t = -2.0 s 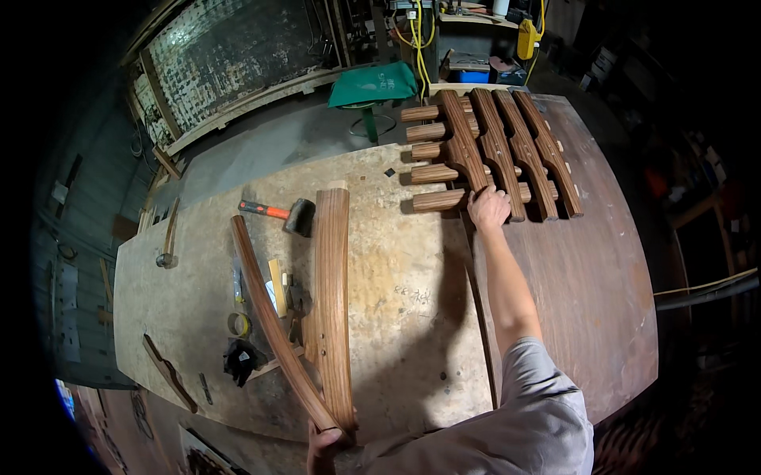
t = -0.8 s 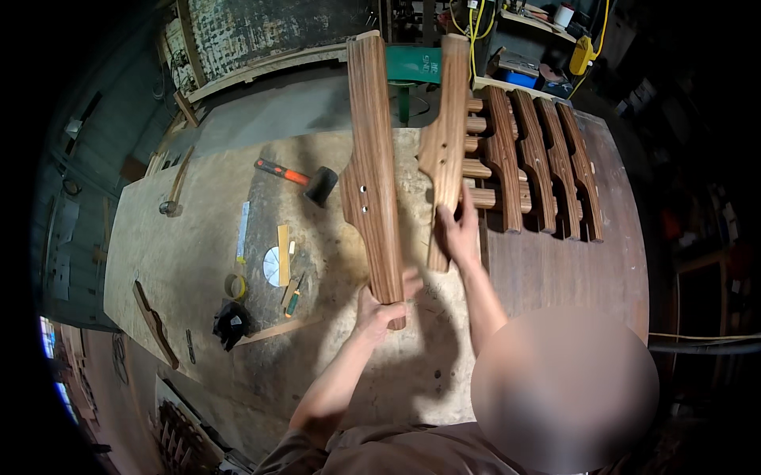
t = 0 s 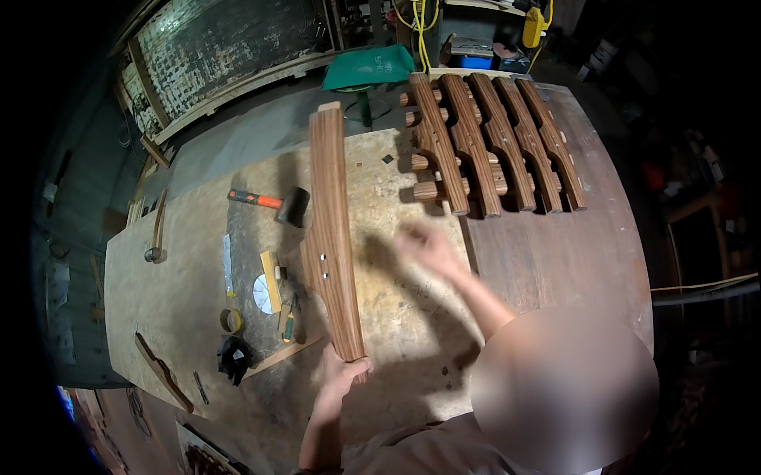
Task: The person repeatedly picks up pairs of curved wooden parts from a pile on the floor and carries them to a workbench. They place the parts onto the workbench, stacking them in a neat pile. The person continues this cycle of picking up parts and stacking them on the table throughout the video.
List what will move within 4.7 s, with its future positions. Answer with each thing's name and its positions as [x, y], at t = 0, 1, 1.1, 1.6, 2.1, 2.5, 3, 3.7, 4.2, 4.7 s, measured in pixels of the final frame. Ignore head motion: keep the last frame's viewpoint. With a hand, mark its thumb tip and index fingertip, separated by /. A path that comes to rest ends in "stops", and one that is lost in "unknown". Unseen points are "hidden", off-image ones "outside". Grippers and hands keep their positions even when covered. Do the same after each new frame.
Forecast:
curved wooden part: [332, 235] [476, 93] [467, 88] hidden hidden hidden hidden hidden hidden hidden
left hand: [366, 361]/[363, 348] [349, 377]/[348, 369] [346, 378]/[345, 371] [336, 433]/[330, 424] outside outside outside outside outside outside
right hand: [397, 243]/[402, 227] [434, 95]/[437, 95] [431, 93]/[432, 93] [352, 280]/[349, 279] [352, 441]/[349, 438] [316, 473]/[314, 470] outside outside outside outside

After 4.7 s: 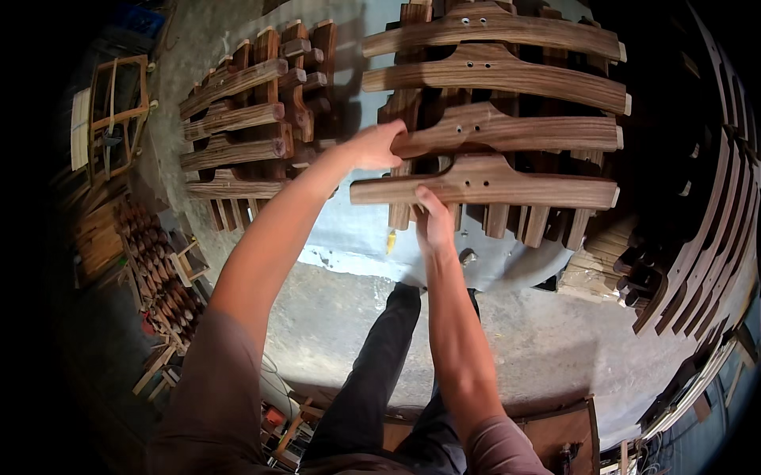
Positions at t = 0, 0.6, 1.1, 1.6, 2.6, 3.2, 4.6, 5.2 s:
curved wooden part: [485, 186] [495, 237] [499, 264] [499, 263] outside outside outside outside
curved wooden part: [497, 131] [511, 191] [506, 214] [506, 214] outside outside outside outside
curved wooden part: [493, 74] [496, 70] [527, 35] [502, 27] [355, 474] outside outside outside
curved wooden part: [492, 31] [492, 31] [524, 18] [505, 36] [382, 474] outside outside outside
left hand: [401, 163]/[403, 137] [408, 103]/[408, 67] [395, 52]/[399, 24] [390, 87]/[389, 57] [294, 444]/[330, 415] outside outside outside
right hand: [419, 188]/[425, 175] [442, 262]/[443, 235] [437, 297]/[440, 277] [430, 297]/[434, 279] outside outside outside outside

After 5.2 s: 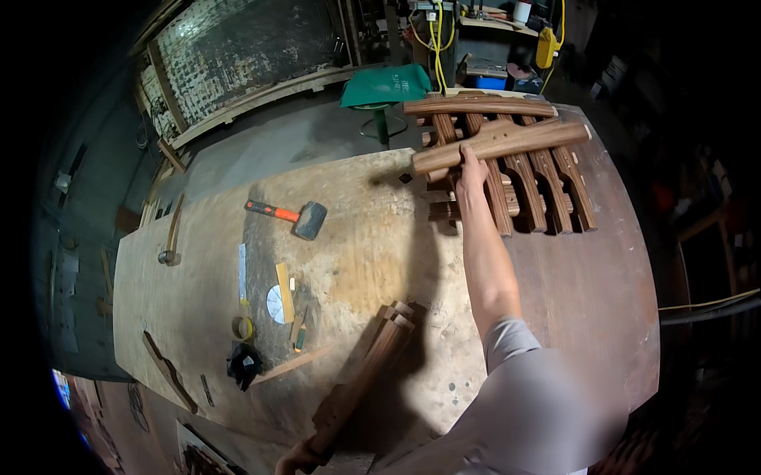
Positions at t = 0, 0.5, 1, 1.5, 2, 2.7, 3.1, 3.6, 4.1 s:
curved wooden part: [360, 382] [363, 379] [366, 379] [360, 384] [437, 298] [510, 174] stops
curved wooden part: [357, 366] [356, 367] [358, 369] [354, 401] [370, 382] [374, 356] [432, 343] [510, 208] [518, 204]
left hand: [327, 462]/[323, 439] [329, 459]/[326, 440] [328, 458]/[324, 440] [319, 458]/[309, 439] [346, 396]/[333, 367] [359, 418]/[328, 396] [382, 394]/[362, 353] [357, 433]/[349, 419] [361, 469]/[354, 463]
right hand: [465, 144]/[468, 144] [465, 159]/[463, 159] [464, 139]/[460, 143] [391, 376]/[385, 348] [436, 295]/[400, 292] [517, 182]/[506, 160] [424, 359]/[403, 346] [547, 209]/[537, 190] [538, 210]/[531, 191]

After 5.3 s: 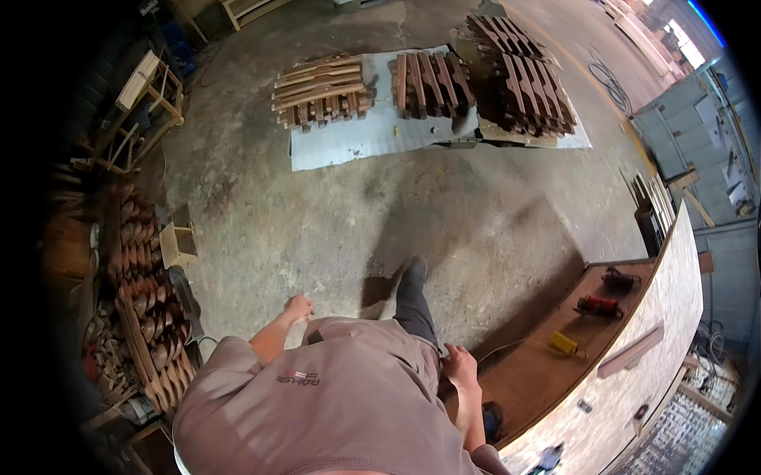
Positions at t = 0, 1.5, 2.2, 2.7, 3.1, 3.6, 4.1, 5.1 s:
curved wooden part: [401, 83] [414, 54] [422, 57] [424, 55] [426, 58] [430, 36] [469, 7] [433, 424]
curved wooden part: [416, 82] [416, 82] [415, 86] [417, 78] [421, 78] [420, 60] hidden hidden
curved wooden part: [430, 81] [430, 81] [430, 81] [432, 85] [439, 85] [436, 65] hidden hidden
curved wooden part: [445, 80] [445, 80] [444, 85] [439, 80] [443, 81] [441, 63] hidden hidden
curved wooden part: [460, 78] [453, 60] [441, 59] [439, 57] [440, 57] [443, 42] [482, 26] [407, 447]
left hand: [311, 316]/[314, 312] [407, 110]/[393, 102] [429, 107]/[411, 108] [430, 93]/[429, 97] [436, 91]/[431, 95] [436, 74]/[436, 82] [458, 79]/[459, 89] [364, 342]/[387, 350]
right hand: [444, 360]/[447, 344] [462, 104]/[469, 96] [448, 103]/[458, 100] [447, 93]/[446, 98] [448, 92]/[442, 99] [446, 78]/[442, 83] [468, 82]/[466, 93] [340, 350]/[373, 370]

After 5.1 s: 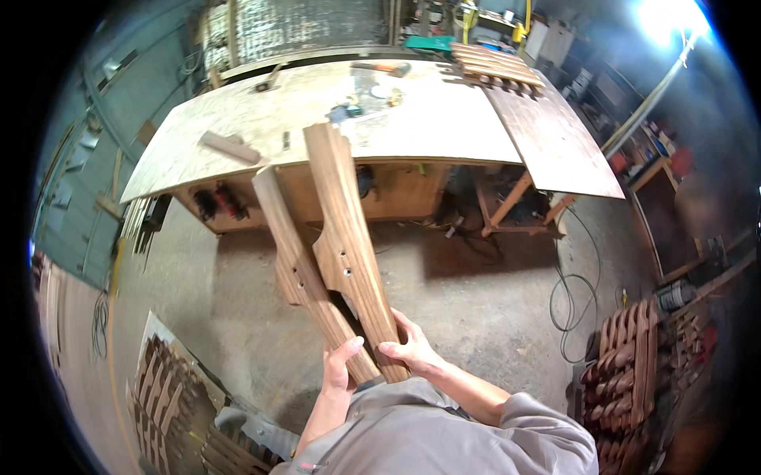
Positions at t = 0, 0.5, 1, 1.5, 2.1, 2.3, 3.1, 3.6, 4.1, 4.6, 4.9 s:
curved wooden part: [303, 275] [480, 143] [525, 115] [526, 118] [519, 103] [518, 85] [463, 52] [460, 53] [474, 53] stops
curved wooden part: hidden hidden hidden hidden [538, 149] [541, 149] [537, 120] stops
curved wooden part: hidden hidden hidden hidden hidden hidden [495, 54] [479, 53] [491, 48] stops
curved wooden part: [351, 252] [513, 164] [547, 134] [546, 134] [550, 135] [554, 135] [503, 63] [486, 59] [493, 59] [518, 59] [509, 65]
left hand: [366, 336]/[362, 315] [501, 187]/[497, 186] [534, 140]/[529, 148] [533, 143]/[521, 148] [524, 132]/[523, 136] [522, 113]/[519, 116] [480, 63]/[473, 67] [472, 64]/[466, 62] [481, 59]/[470, 59] [502, 75]/[500, 60] [495, 76]/[496, 68]
right hand: [388, 340]/[385, 303] [510, 205]/[506, 198] [542, 150]/[535, 155] [542, 148]/[537, 152] [543, 150]/[546, 154] [545, 154]/[547, 154] [506, 72]/[506, 74] [494, 63]/[494, 64] [501, 66]/[507, 64] [517, 67]/[519, 65] [513, 69]/[515, 69]

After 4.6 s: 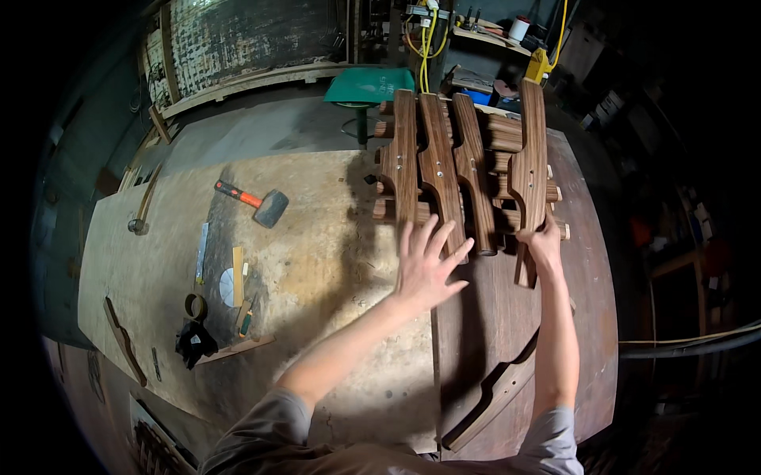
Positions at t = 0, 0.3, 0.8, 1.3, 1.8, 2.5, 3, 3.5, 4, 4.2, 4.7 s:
curved wooden part: [439, 170] [438, 161] [436, 155] [436, 155] [436, 155] [436, 155] [436, 155] [436, 155] [436, 155] [436, 155] hidden
curved wooden part: [402, 163] [402, 163] [402, 163] [402, 163] [402, 163] [399, 150] [403, 146] [407, 156] [407, 156] [407, 156] hidden
curved wooden part: [509, 382] [509, 382] [509, 382] [517, 377] [571, 257] [532, 177] [532, 177] [532, 177] [532, 177] [532, 177] hidden
curved wooden part: [530, 176] [511, 172] [500, 172] [500, 172] [494, 164] [500, 160] [502, 152] [500, 160] [500, 160] [500, 160] hidden
left hand: [465, 286]/[472, 243] [457, 260]/[467, 234] [468, 270]/[483, 249] [502, 260]/[527, 250] [496, 238]/[528, 240] [417, 234]/[413, 210] [419, 235]/[422, 212] [369, 357]/[368, 343] outside outside outside
right hand: [518, 234]/[526, 215] [513, 212]/[518, 200] [527, 271]/[545, 262] [474, 416]/[501, 411] [557, 310]/[577, 293] [486, 240]/[510, 209] [484, 231]/[505, 208] [440, 407]/[440, 399] [355, 474]/[338, 460] outside outside

